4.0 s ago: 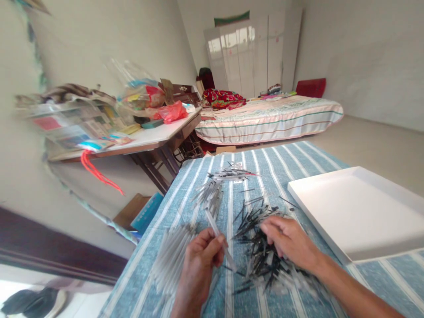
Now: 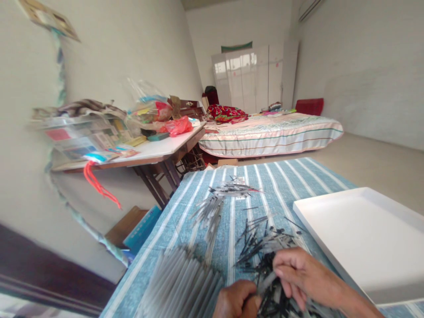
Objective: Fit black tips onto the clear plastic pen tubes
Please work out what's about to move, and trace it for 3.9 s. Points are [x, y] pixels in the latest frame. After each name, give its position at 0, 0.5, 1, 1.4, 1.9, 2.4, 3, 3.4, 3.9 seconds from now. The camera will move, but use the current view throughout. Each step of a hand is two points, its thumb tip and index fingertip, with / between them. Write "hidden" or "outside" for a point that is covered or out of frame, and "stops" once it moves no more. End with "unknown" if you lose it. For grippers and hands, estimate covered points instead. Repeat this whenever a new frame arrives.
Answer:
clear plastic pen tube: [266, 283] [266, 283] [262, 281] [266, 280] [220, 274] [241, 271] [174, 276] hidden hidden
right hand: [273, 269]/[280, 280] [272, 269]/[281, 282] [274, 265]/[280, 269] [272, 263]/[281, 278] [288, 233]/[289, 238] [249, 311]/outside [273, 261]/[285, 267] [278, 253]/[283, 250] [279, 251]/[281, 258]

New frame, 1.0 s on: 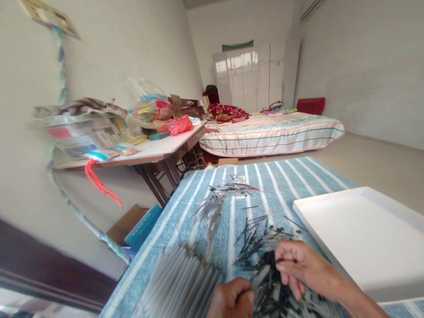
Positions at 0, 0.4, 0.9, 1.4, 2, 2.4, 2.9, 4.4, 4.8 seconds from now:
clear plastic pen tube: [260, 277] [264, 276] [219, 270] [240, 267] [174, 272] hidden hidden hidden hidden
right hand: [272, 261]/[277, 266] [270, 260]/[279, 274] [287, 231]/[288, 236] [247, 306]/outside [271, 258]/[283, 264] [276, 250]/[281, 247] [277, 248]/[279, 255] [273, 259]/[277, 269] [272, 254]/[281, 275]

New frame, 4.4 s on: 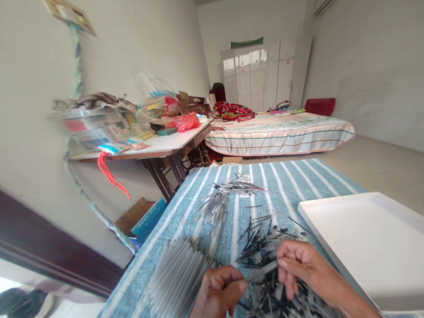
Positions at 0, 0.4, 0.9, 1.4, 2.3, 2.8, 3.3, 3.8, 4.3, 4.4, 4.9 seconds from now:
clear plastic pen tube: [260, 273] [262, 272] [261, 271] [261, 272] [260, 273] [242, 269] [232, 256] [239, 272] [117, 245] [165, 240] hidden
left hand: [247, 281]/[244, 297] [248, 279]/[244, 299] [246, 276]/[243, 296] [249, 279]/[245, 298] [245, 274]/[244, 304] [229, 273]/[226, 299] [233, 262]/[234, 267] [246, 267]/[249, 270] [154, 241]/[156, 254] [173, 251]/[169, 268] [208, 299]/[205, 304]
right hand: [278, 259]/[282, 269] [277, 254]/[286, 275] [274, 263]/[275, 265] [274, 259]/[282, 274] [279, 252]/[279, 250] [290, 240]/[296, 256] [271, 261]/[276, 273] outside outside [264, 288]/[273, 304] [289, 245]/[292, 247]

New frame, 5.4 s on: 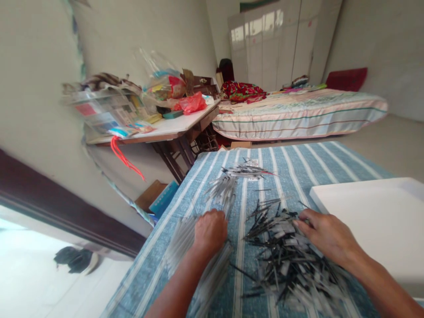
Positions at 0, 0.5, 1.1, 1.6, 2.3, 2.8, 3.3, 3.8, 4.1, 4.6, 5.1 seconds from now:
clear plastic pen tube: hidden [247, 214] [272, 244] [270, 248] [268, 248] [267, 249] [266, 249] [265, 250] [265, 250] [267, 251] [227, 227]
left hand: [226, 221]/[223, 225] [241, 220]/[241, 222] [261, 258]/[259, 271] [256, 260]/[253, 272] [256, 259]/[251, 270] [254, 260]/[252, 271] [253, 261]/[251, 272] [253, 257]/[252, 275] [255, 258]/[251, 273] [251, 261]/[246, 273] [232, 232]/[230, 234]
right hand: [298, 220]/[301, 224] [292, 218]/[295, 226] [284, 223]/[295, 247] [282, 232]/[291, 250] [280, 239]/[283, 242] [280, 239]/[281, 239] [278, 240]/[281, 241] [283, 242]/[287, 242] [280, 232]/[275, 232] [284, 230]/[294, 244] unknown

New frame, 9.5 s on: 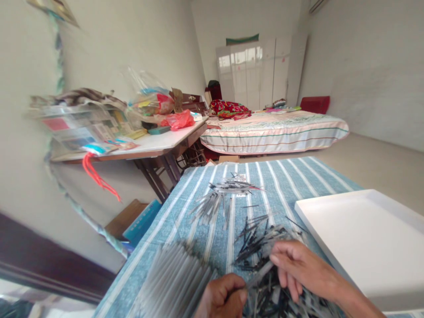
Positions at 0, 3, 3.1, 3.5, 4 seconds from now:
clear plastic pen tube: [259, 276] hidden hidden [239, 270] [190, 245]
right hand: [270, 259]/[276, 270] [274, 249]/[273, 255] [262, 280]/[260, 281] outside unknown

